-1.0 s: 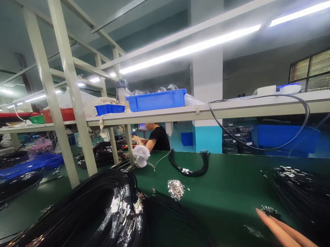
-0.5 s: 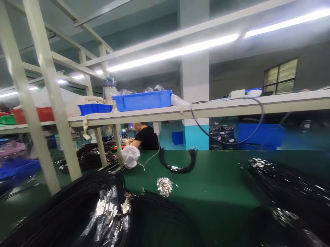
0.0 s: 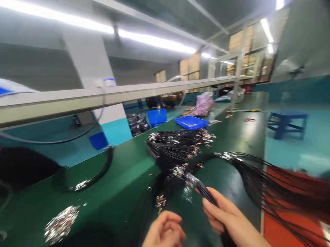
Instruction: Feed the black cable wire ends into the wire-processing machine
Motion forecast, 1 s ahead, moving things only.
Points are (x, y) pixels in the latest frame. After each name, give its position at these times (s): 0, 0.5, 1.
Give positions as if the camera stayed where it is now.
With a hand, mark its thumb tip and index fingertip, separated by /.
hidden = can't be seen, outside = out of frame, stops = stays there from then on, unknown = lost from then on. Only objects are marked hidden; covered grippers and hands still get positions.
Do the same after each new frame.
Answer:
bundle of black cables tied with clear film: (200, 188) (250, 246) outside
right hand: (199, 196)/(196, 196) outside/(226, 234) outside

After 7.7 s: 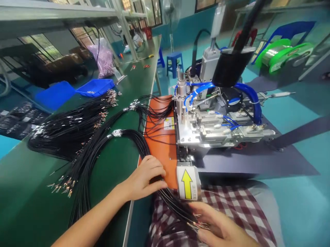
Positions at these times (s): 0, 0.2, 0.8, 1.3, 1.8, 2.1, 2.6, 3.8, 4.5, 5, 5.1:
bundle of black cables tied with clear film: (135, 137) (134, 136) (132, 133) (135, 127) stops
single black cable with colored wire ends: hidden hidden hidden (196, 162) (196, 158) (194, 157) (194, 159) (188, 152) (192, 156) (193, 159) (193, 159)
left hand: (167, 183)/(166, 181) (164, 191)/(163, 192) (177, 212)/(173, 212) (194, 163)/(193, 169) (199, 157)/(202, 159) (196, 156)/(199, 155) (198, 156)/(201, 156) (191, 149)/(191, 156) (198, 156)/(191, 159) (195, 157)/(194, 161) (195, 158)/(193, 161)
right hand: (199, 232)/(189, 208) (209, 203)/(199, 201) (223, 153)/(193, 159) (210, 156)/(207, 161) (210, 151)/(207, 161) (204, 153)/(203, 162) (196, 159)/(198, 168) (201, 155)/(199, 160) (199, 158)/(198, 163) (195, 161)/(195, 167) (197, 161)/(195, 165)

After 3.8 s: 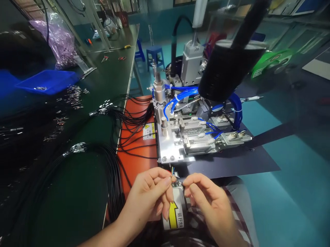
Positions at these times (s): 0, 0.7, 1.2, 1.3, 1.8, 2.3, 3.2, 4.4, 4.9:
single black cable with colored wire ends: (171, 180) (176, 186) stops
left hand: (175, 177)/(175, 184) (184, 187)/(175, 191) (180, 186)/(180, 190) (180, 187)/(178, 190) (182, 186)/(176, 191) (181, 187)/(176, 190) (180, 185)/(175, 190) (181, 186)/(176, 192) (179, 183)/(176, 189)
right hand: (187, 184)/(184, 188) (185, 189)/(184, 193) (180, 190)/(181, 198) (182, 190)/(181, 195) (181, 188)/(183, 193) (180, 186)/(182, 192) (178, 186)/(182, 195) (179, 185)/(182, 190) (178, 186)/(182, 193)

